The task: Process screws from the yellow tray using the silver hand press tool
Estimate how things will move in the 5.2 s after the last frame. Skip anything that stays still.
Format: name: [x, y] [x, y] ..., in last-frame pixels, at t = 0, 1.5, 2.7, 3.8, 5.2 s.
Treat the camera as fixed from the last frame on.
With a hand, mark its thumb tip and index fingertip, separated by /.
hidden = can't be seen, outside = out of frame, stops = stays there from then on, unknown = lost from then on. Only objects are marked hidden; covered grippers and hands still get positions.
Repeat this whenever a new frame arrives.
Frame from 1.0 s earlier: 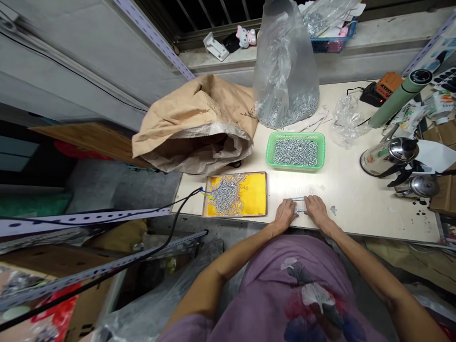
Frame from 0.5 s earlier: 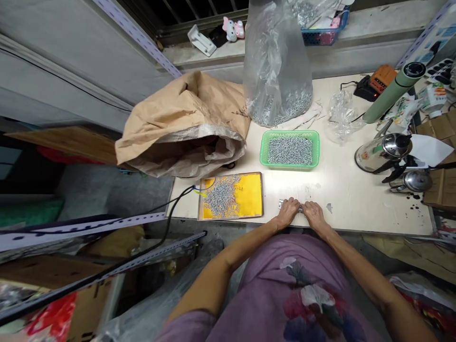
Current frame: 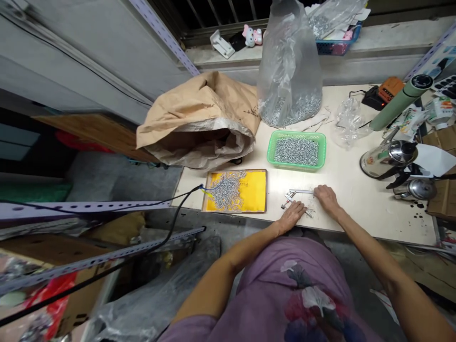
left hand: [299, 211]/[306, 208] [248, 198]/[246, 188] [261, 184]/[264, 184] [279, 199]/[279, 199] [290, 206]/[289, 207]
right hand: [316, 192]/[315, 193] [302, 204]/[301, 202] [307, 208]/[304, 205] [314, 204]/[308, 204] [306, 205]/[302, 182]

